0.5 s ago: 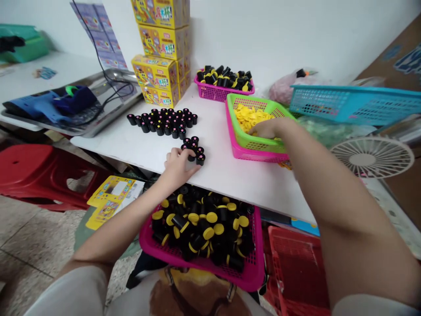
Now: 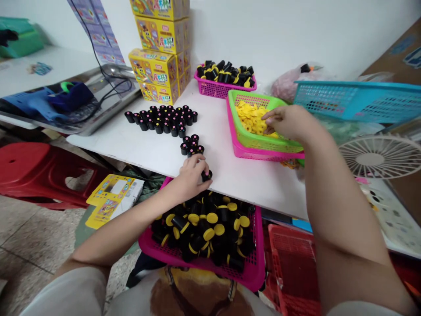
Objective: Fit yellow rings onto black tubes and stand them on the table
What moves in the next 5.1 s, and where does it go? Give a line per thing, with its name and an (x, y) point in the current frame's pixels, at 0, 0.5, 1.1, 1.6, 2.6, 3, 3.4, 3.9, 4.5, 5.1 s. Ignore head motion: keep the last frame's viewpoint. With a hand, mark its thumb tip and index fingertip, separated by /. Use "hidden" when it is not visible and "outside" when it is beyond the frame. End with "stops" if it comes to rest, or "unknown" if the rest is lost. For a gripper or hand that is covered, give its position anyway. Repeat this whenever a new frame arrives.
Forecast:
black tube: (207, 176) (202, 207) (197, 216) (202, 223) (201, 248) (184, 210) hidden hidden hidden hidden
yellow ring with flip cap: hidden (217, 205) (206, 208) (206, 212) (216, 238) hidden hidden hidden hidden hidden
black tube: (184, 148) (184, 148) (184, 148) (184, 148) (184, 148) (184, 148) (184, 148) (181, 152) (188, 194) (193, 212)
yellow ring with flip cap: hidden hidden hidden hidden hidden hidden hidden (272, 102) (198, 192) (195, 202)
left hand: (208, 179)/(206, 173) (216, 217)/(208, 211) (215, 219)/(207, 208) (207, 197)/(212, 193) (202, 217)/(217, 212) (189, 211)/(195, 198) (194, 164)/(180, 140) (189, 158)/(179, 141) (198, 202)/(192, 194) (195, 189)/(202, 197)
right hand: (260, 123)/(260, 122) (221, 201)/(222, 195) (207, 212)/(211, 194) (212, 227)/(205, 209) (215, 249)/(211, 228) unknown

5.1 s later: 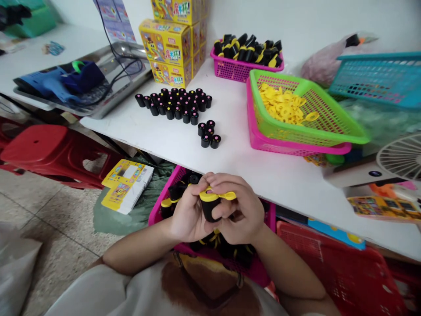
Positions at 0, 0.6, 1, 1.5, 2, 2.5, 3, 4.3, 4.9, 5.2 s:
black tube: (211, 208) (216, 207) (207, 209) (192, 205) hidden hidden hidden hidden hidden hidden
yellow ring with flip cap: (210, 195) (212, 207) (215, 207) (198, 202) hidden hidden hidden hidden hidden hidden
black tube: (205, 140) (205, 140) (205, 140) (205, 140) (205, 140) (205, 141) (214, 161) (218, 209) (188, 185) (179, 180)
yellow ring with flip cap: hidden hidden hidden hidden hidden hidden (291, 117) (214, 199) (191, 182) (182, 174)
left hand: (210, 180)/(217, 189) (204, 209)/(204, 181) (213, 220)/(222, 190) (196, 210)/(202, 191) (200, 148)/(198, 136) (206, 146)/(204, 143) (217, 169)/(215, 156) (209, 195)/(215, 183) (195, 196)/(196, 168) (186, 182)/(181, 162)
right hand: (212, 210)/(214, 192) (226, 224)/(210, 181) (222, 216)/(212, 187) (205, 192)/(208, 166) (279, 129)/(264, 125) (273, 126)/(266, 127) (286, 112)/(292, 110) (214, 223)/(217, 196) (213, 199)/(202, 168) (275, 162)/(266, 152)

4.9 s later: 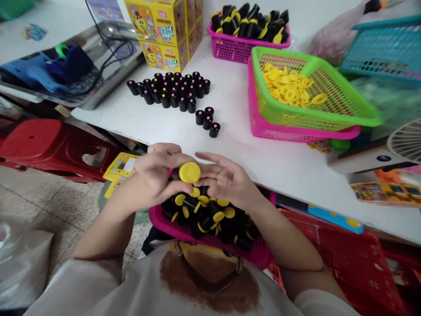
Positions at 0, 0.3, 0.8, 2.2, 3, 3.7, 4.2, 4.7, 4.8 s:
yellow ring with flip cap: (189, 172) (182, 165) hidden hidden hidden hidden hidden hidden hidden
black tube: (214, 130) (214, 130) (214, 130) (209, 180) (216, 199) (189, 182) hidden hidden hidden
yellow ring with flip cap: hidden hidden hidden (215, 173) (218, 185) (195, 177) hidden hidden hidden
left hand: (193, 186)/(194, 157) (186, 172)/(180, 153) (203, 140)/(205, 131) (222, 183)/(215, 165) (206, 171)/(217, 148) (202, 188)/(197, 160) (178, 156)/(180, 156) (202, 125)/(202, 109) (202, 123)/(202, 113)
right hand: (212, 188)/(200, 157) (279, 147)/(269, 136) (288, 112)/(287, 116) (218, 169)/(214, 161) (211, 200)/(212, 169) (227, 220)/(250, 166) (307, 77)/(303, 72) (283, 115)/(278, 115) (289, 107)/(285, 107)

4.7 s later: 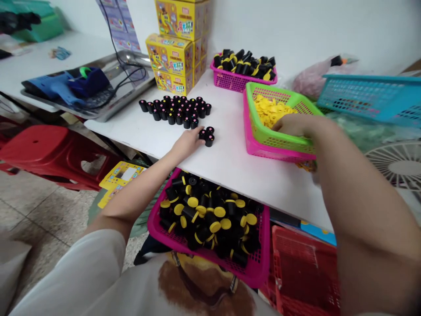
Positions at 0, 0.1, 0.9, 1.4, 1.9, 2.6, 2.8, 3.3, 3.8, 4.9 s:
black tube: (202, 134) (201, 135) (196, 179) (204, 199) (205, 203) (170, 221) (173, 224) hidden hidden hidden
yellow ring with flip cap: hidden hidden (202, 178) (203, 188) (208, 199) (171, 225) (175, 229) hidden hidden hidden
black tube: (209, 140) (209, 140) (209, 140) (209, 140) (209, 140) (209, 140) (209, 140) (209, 143) (201, 159) (226, 201)
yellow ring with flip cap: hidden hidden hidden hidden hidden hidden hidden hidden (282, 115) (227, 189)
left hand: (202, 141)/(203, 128) (202, 140)/(203, 131) (204, 185)/(204, 161) (201, 173)/(215, 176) (199, 194)/(206, 175) (175, 235)/(184, 223) (170, 237)/(182, 229) (213, 152)/(202, 129) (208, 166)/(201, 157) (219, 183)/(231, 177)
right hand: (273, 138)/(268, 138) (276, 132)/(273, 131) (204, 175)/(200, 173) (205, 203)/(201, 183) (208, 215)/(207, 194) (216, 191)/(213, 168) (259, 148)/(258, 136) (275, 133)/(269, 129) (281, 114)/(284, 108) unknown

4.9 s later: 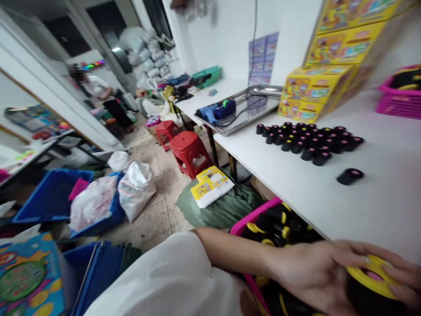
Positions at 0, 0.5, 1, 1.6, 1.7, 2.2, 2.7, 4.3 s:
black tube: (368, 294) (356, 289) (355, 304) (366, 277) (352, 273) (272, 242) hidden hidden
yellow ring with flip cap: (373, 276) (356, 276) (360, 288) (353, 259) (338, 256) (263, 245) hidden hidden
black tube: (350, 176) (350, 176) (350, 176) (350, 176) (350, 176) (350, 176) (350, 176) (346, 252)
left hand: (361, 256)/(391, 264) (343, 257)/(385, 292) (340, 263)/(378, 315) (358, 245)/(373, 244) (345, 234)/(361, 244) (258, 261)/(267, 248) (335, 194)/(343, 173) (353, 251)/(333, 216)

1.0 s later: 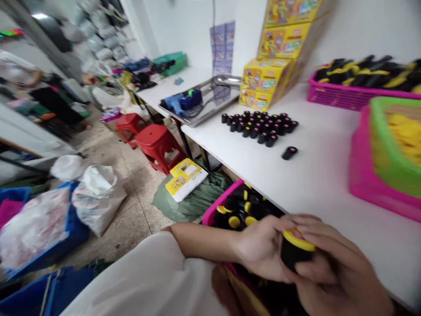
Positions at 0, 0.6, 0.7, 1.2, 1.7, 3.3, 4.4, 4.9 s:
black tube: (295, 253) (313, 235) (305, 234) (246, 220) hidden hidden hidden hidden
yellow ring with flip cap: (299, 239) (292, 218) (283, 219) (233, 225) hidden hidden hidden hidden
black tube: (289, 153) (289, 153) (289, 153) (289, 153) (289, 153) (287, 214) (301, 233) (312, 264)
yellow ring with flip cap: hidden hidden hidden hidden hidden (291, 210) (304, 220) (315, 251)
left hand: (287, 223)/(310, 254) (294, 207)/(305, 203) (285, 201)/(298, 205) (230, 240)/(236, 226) (282, 169)/(286, 150) (292, 212)/(280, 187) (303, 199)/(320, 202) (299, 235)/(314, 216)
right hand: (292, 256)/(305, 235) (279, 233)/(288, 214) (276, 229)/(279, 211) (310, 215)/(353, 188) unknown

